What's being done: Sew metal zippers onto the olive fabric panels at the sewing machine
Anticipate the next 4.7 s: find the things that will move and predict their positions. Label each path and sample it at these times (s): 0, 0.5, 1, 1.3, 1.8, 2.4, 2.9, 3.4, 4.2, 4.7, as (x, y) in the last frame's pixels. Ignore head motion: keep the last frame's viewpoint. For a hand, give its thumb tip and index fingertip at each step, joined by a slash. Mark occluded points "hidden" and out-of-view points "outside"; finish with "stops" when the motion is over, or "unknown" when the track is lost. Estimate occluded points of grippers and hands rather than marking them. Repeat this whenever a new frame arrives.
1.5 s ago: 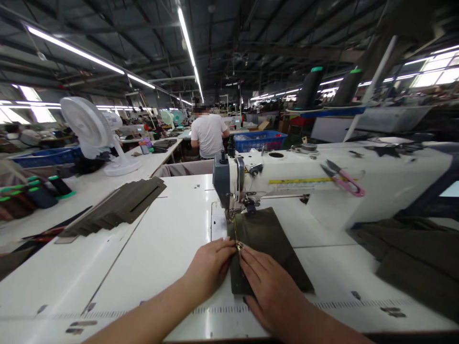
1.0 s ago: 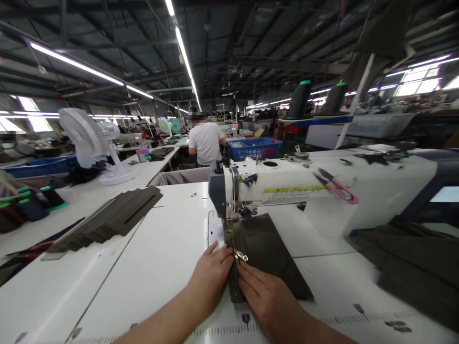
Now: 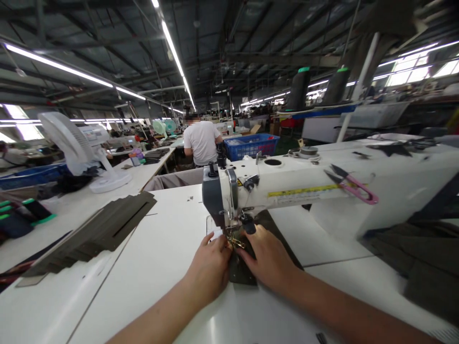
olive fabric panel with metal zipper: (258, 247) (259, 245) (258, 244) (261, 242) (257, 236) (257, 236) (256, 231) stops
left hand: (222, 267)/(234, 255) (222, 267)/(235, 254) (223, 269)/(239, 258) (223, 265)/(238, 256) (223, 259)/(235, 250) (229, 257)/(230, 259) (225, 247)/(230, 248) (225, 245)/(229, 248) (226, 243)/(227, 248) (232, 265)/(232, 248)
right hand: (241, 245)/(241, 244) (237, 230)/(240, 234) (239, 300)/(232, 261) (244, 283)/(231, 257) (238, 264)/(230, 249) (244, 263)/(234, 256) (238, 251)/(232, 243) (237, 245)/(233, 244) (237, 242)/(232, 243) (267, 246)/(266, 248)

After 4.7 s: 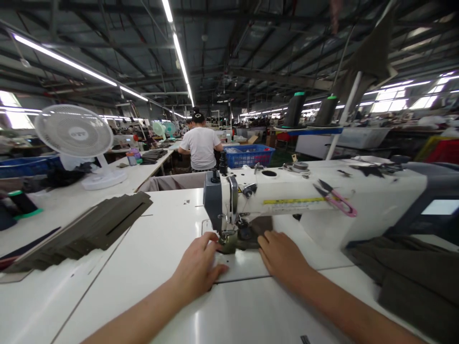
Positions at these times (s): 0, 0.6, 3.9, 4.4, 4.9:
olive fabric panel with metal zipper: (251, 234) (269, 261) (266, 280) (266, 279) (267, 277)
left hand: (226, 268)/(227, 252) (240, 295)/(247, 286) (228, 254)/(230, 259) (226, 255)/(229, 259) (242, 276)/(238, 266)
right hand: (260, 252)/(259, 253) (262, 299)/(248, 286) unknown

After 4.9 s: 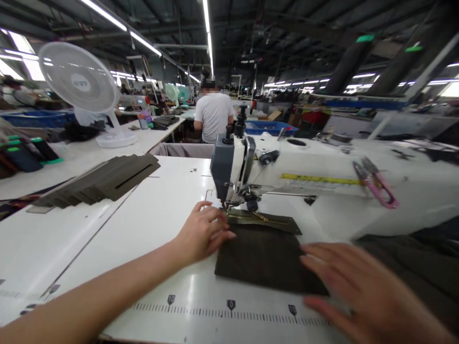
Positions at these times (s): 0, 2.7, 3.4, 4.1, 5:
olive fabric panel with metal zipper: (264, 248) (264, 244) (264, 241) (264, 239) (262, 234)
left hand: (238, 243)/(236, 234) (224, 228)/(228, 227) (220, 223)/(226, 221) (224, 223)/(228, 221) (221, 220)/(224, 220)
right hand: (298, 291)/(289, 263) (264, 204)/(266, 208) (232, 241)/(229, 235) (234, 230)/(230, 213) (234, 225)/(230, 213)

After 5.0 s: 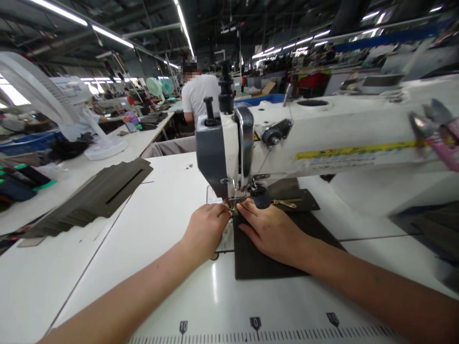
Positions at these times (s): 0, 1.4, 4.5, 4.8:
olive fabric panel with metal zipper: (278, 229) (281, 240) hidden hidden
olive fabric panel with metal zipper: hidden hidden outside (320, 316)
left hand: (227, 220)/(230, 219) (230, 233)/(224, 207) unknown
right hand: (243, 223)/(236, 210) (241, 241)/(249, 206) outside outside/(360, 340)

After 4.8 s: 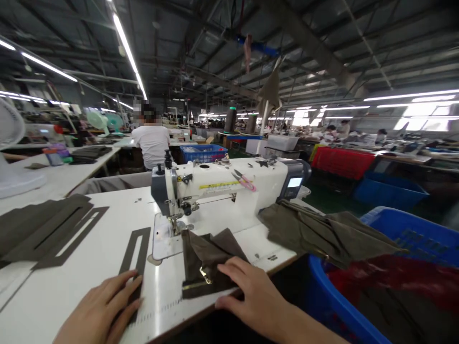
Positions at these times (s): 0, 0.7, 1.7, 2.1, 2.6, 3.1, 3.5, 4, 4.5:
olive fabric panel with metal zipper: (212, 260) (194, 267) (205, 252) (218, 270) (218, 277) (216, 265) stops
slotted olive fabric strip: (133, 268) (131, 271) (131, 271) (131, 271) (131, 271) (131, 271) (131, 271) (131, 271) (134, 287)
left hand: (137, 308)/(142, 287) (174, 288)/(182, 276) (195, 256)/(204, 250) (180, 258)/(184, 264) (196, 314)/(196, 253) (195, 302)/(187, 242) (197, 309)/(187, 241) (193, 307)/(188, 267) outside/(141, 281)
right hand: (223, 286)/(224, 262) (214, 244)/(217, 257) (214, 270)/(209, 255) (225, 237)/(231, 236) (219, 223)/(219, 227) (221, 231)/(224, 228) (213, 236)/(208, 223) (196, 257)/(189, 245) (190, 265)/(185, 249)

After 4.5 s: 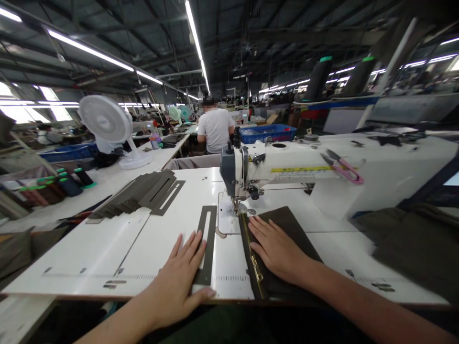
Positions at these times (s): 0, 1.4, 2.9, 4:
olive fabric panel with metal zipper: (278, 250) (275, 257) (271, 247) (266, 232)
slotted olive fabric strip: (205, 243) (246, 260) (240, 249) (244, 239)
left hand: (211, 289)/(211, 241) (234, 238)/(245, 235) (235, 232)/(243, 226) (236, 221)/(241, 217)
right hand: (252, 242)/(247, 226) (251, 244)/(238, 226) (250, 241)/(243, 222) (253, 232)/(237, 216)

